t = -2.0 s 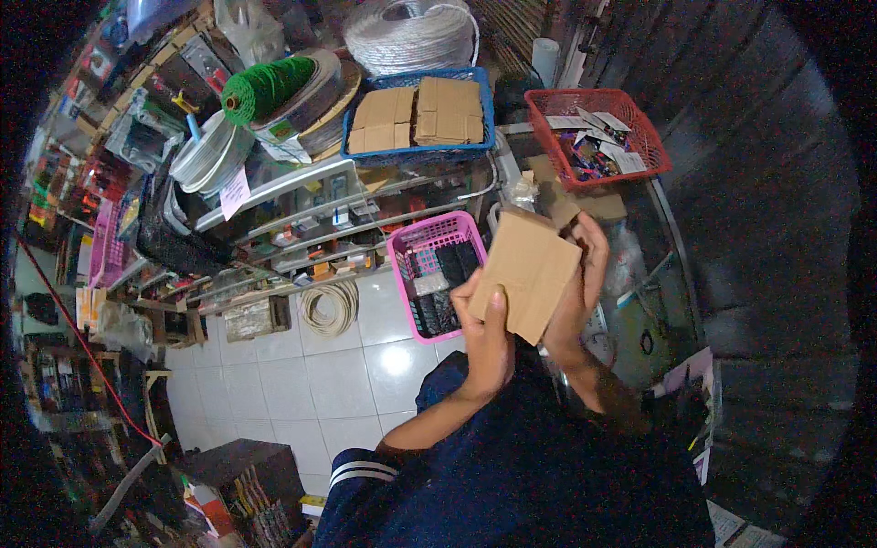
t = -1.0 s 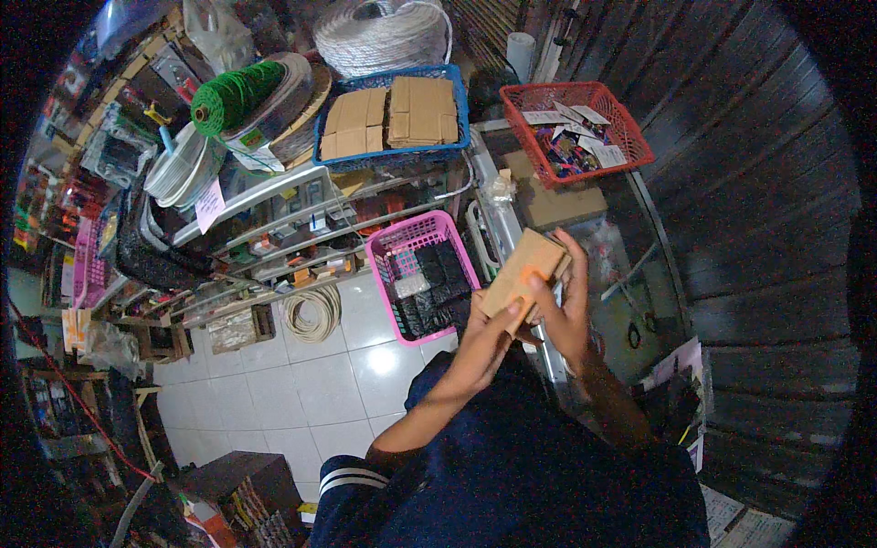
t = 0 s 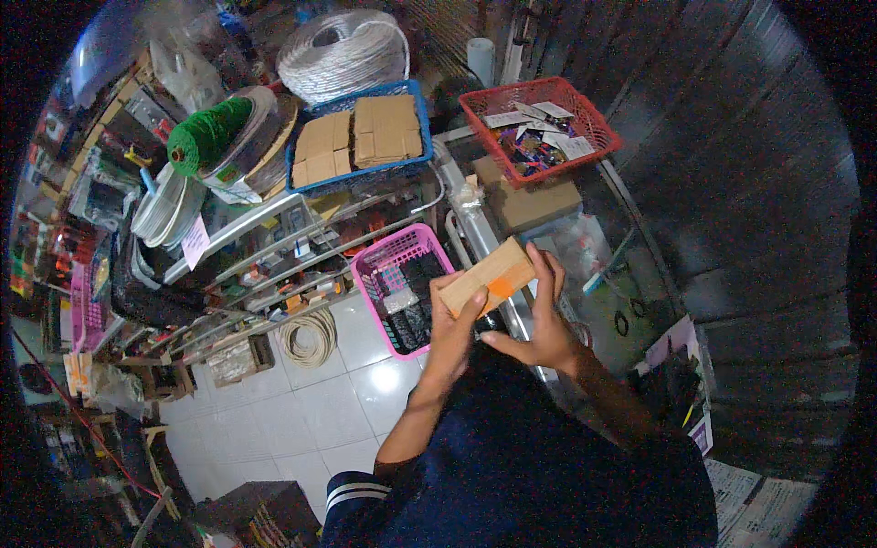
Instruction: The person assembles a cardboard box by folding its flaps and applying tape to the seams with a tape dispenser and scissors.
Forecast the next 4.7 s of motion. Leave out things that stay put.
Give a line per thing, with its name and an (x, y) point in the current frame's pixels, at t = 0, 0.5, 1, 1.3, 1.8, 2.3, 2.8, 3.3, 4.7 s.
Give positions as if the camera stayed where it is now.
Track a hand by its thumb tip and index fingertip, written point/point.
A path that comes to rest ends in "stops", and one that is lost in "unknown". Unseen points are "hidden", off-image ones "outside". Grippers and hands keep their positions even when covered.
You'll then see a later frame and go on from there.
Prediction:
small brown cardboard box: (488, 279) (507, 322) (529, 292) (542, 249) stops
roll of clear tape: hidden hidden (568, 345) (568, 345) (568, 345) (568, 345) (570, 335) (538, 320) (498, 344)
left hand: (481, 293)/(466, 277) (505, 348)/(481, 299) (511, 320)/(513, 279) (527, 272)/(534, 237) (525, 273)/(537, 238) (518, 277)/(531, 238) (511, 282)/(538, 221) (521, 302)/(526, 281) (487, 329)/(488, 323)
right hand: (490, 328)/(538, 248) (522, 345)/(533, 301) (540, 321)/(552, 279) (549, 276)/(564, 241) (549, 278)/(564, 242) (592, 330)/(600, 308) (587, 331)/(594, 298) (553, 322)/(561, 287) (503, 373)/(508, 359)

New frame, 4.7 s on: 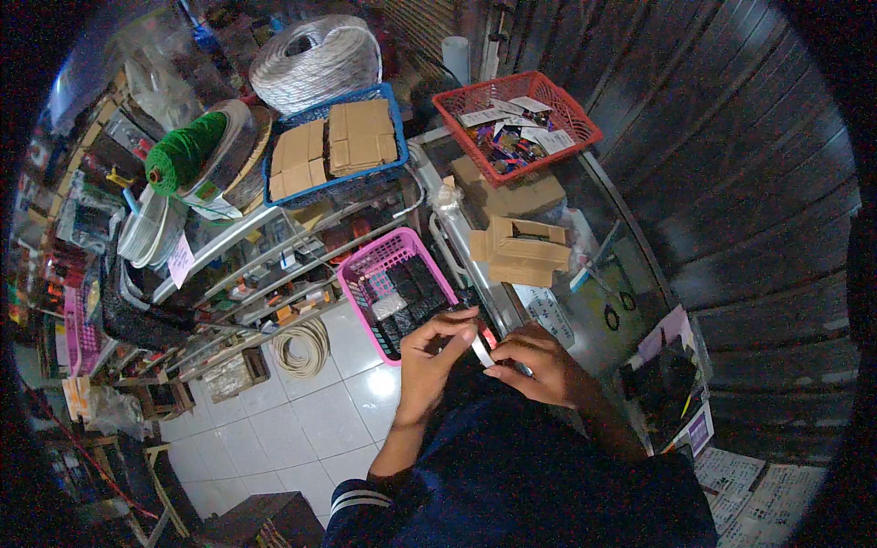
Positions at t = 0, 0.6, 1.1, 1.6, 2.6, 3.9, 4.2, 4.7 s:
roll of clear tape: (484, 348) (496, 391) (512, 400) (514, 401) (491, 340) (510, 376) (509, 369) (525, 361)
black-handled scissors: (615, 304) (615, 304) (615, 304) (617, 305) (629, 284) (534, 334) (540, 334) (608, 304)
left hand: (471, 333)/(472, 327) (491, 376)/(489, 373) (507, 386)/(504, 380) (516, 391)/(514, 385) (501, 364)/(486, 302) (517, 389)/(515, 323) (515, 385)/(508, 331) (526, 378)/(512, 323)
right hand: (491, 377)/(495, 362) (499, 418)/(500, 408) (516, 421)/(513, 414) (619, 323)/(626, 300) (631, 312)/(622, 277) (561, 384)/(543, 322) (574, 382)/(543, 295) (611, 350)/(616, 285)

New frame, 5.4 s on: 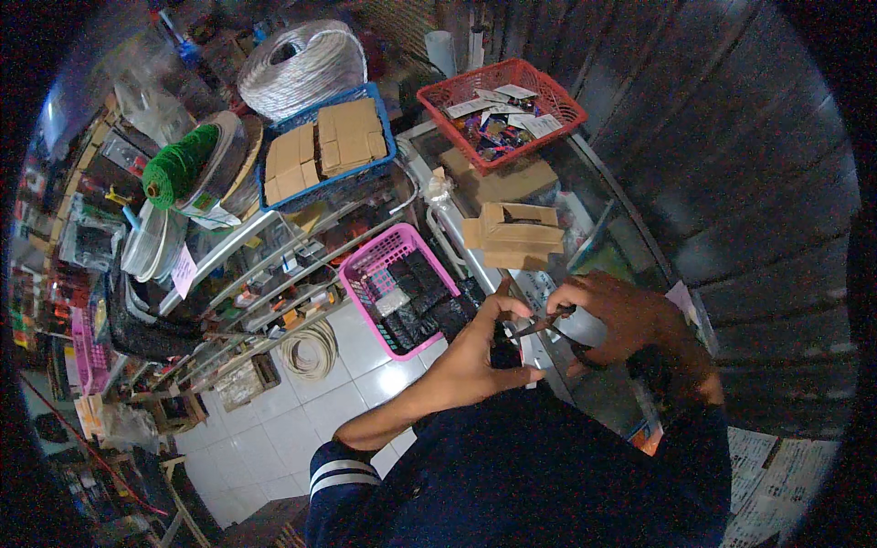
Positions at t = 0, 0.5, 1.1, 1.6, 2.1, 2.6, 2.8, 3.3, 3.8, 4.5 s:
roll of clear tape: (526, 353) (527, 355) (526, 346) (556, 328) (544, 324) stops
black-handled scissors: (551, 321) (545, 324) (612, 282) (628, 291) (625, 301) (631, 299) stops
left hand: (539, 379)/(530, 313) (541, 378)/(530, 317) (537, 366)/(516, 303) (554, 342)/(565, 286) (530, 295)/(562, 284) (469, 299)/(550, 271) (470, 303)/(542, 271) (543, 320)/(509, 253) (548, 281)/(512, 228) (520, 282)/(532, 240)
right hand: (572, 373)/(556, 316) (567, 378)/(546, 314) (616, 322)/(619, 260) (627, 312)/(635, 280) (623, 316)/(629, 287) (578, 276)/(583, 244) (559, 278)/(563, 249) (552, 269)/(570, 245) (556, 210)/(554, 188) (539, 242)/(546, 215)

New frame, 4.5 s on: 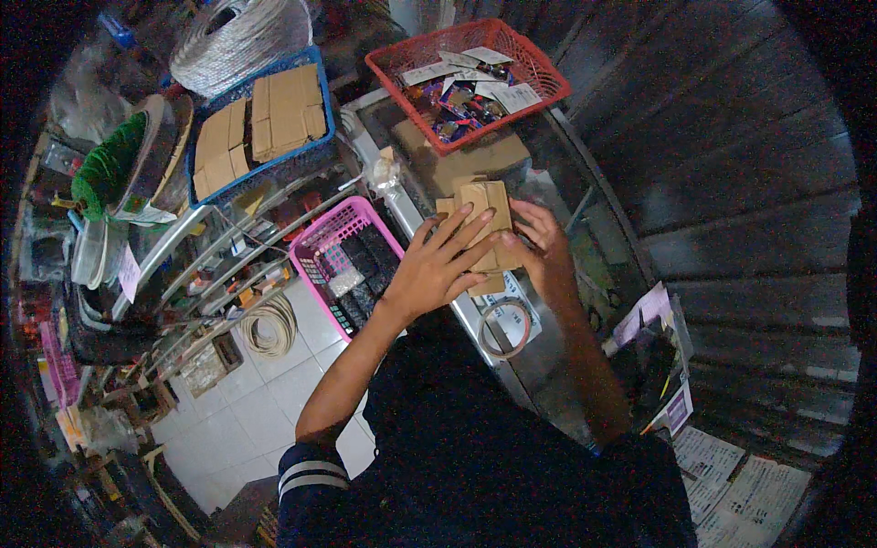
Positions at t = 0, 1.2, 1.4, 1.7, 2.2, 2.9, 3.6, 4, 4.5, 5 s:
small brown cardboard box: (482, 230) (482, 228) (481, 228) (482, 228) (482, 228) (483, 228) (482, 228) (481, 226) (484, 226) (506, 207)
left hand: (481, 281)/(496, 234) (481, 278)/(483, 261) (481, 278)/(478, 261) (483, 278)/(482, 260) (483, 280)/(489, 259) (478, 278)/(489, 263) (482, 277)/(482, 255) (480, 278)/(489, 254) (480, 278)/(496, 261) (523, 256)/(520, 219)
right hand: (504, 237)/(515, 203) (523, 260)/(518, 223) (522, 271)/(512, 225) (522, 271)/(505, 253) (521, 275)/(516, 215) (518, 275)/(508, 230) (526, 289)/(500, 252) (534, 283)/(506, 252) (556, 281)/(555, 247) (593, 259)/(594, 234)

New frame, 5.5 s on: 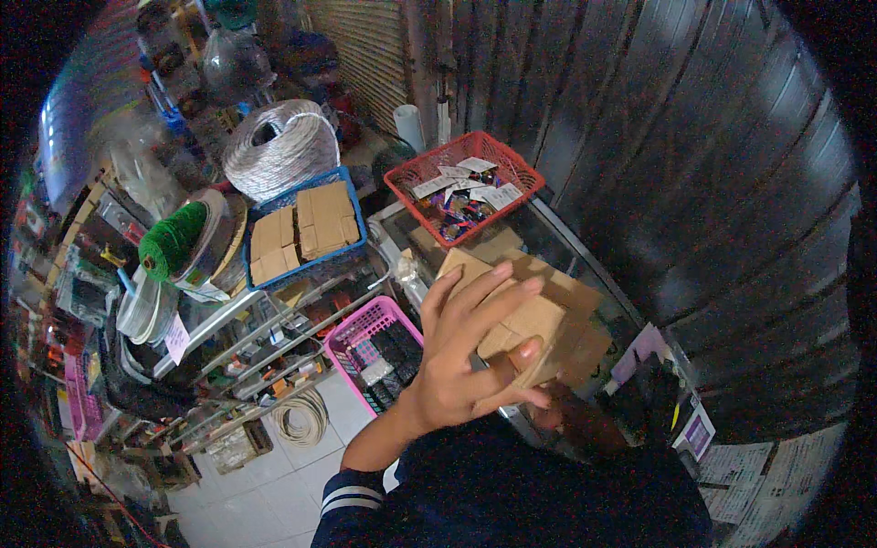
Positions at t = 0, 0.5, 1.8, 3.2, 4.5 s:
small brown cardboard box: (521, 318) (480, 325) (481, 328) (460, 366) (463, 382)
left hand: (544, 401)/(535, 351) (526, 411)/(502, 356) (503, 400)/(480, 329) (481, 423)/(430, 368) (453, 385)/(436, 360)
right hand: (506, 323)/(498, 304) (480, 369)/(464, 346) (480, 399)/(456, 376) (513, 380)/(489, 367) (503, 402)/(511, 392)

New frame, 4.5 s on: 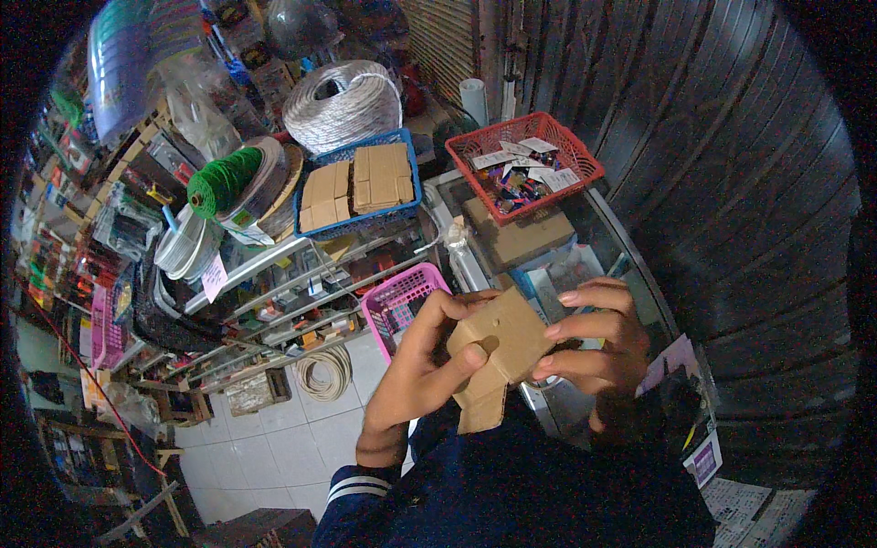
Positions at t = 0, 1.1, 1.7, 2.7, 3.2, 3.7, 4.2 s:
small brown cardboard box: (497, 348) (493, 363) (494, 371) (489, 361) (492, 364) (487, 369) (501, 399)
left hand: (487, 348)/(473, 322) (483, 331)/(474, 327) (481, 318)/(473, 327) (481, 340)/(471, 328) (476, 345)/(469, 327) (487, 374)/(474, 339) (498, 435)/(493, 390)
right hand: (532, 377)/(543, 366) (537, 371)/(543, 367) (536, 374)/(529, 347) (532, 373)/(538, 358) (534, 383)/(534, 335) (536, 348)/(539, 349) (464, 229)/(460, 221)

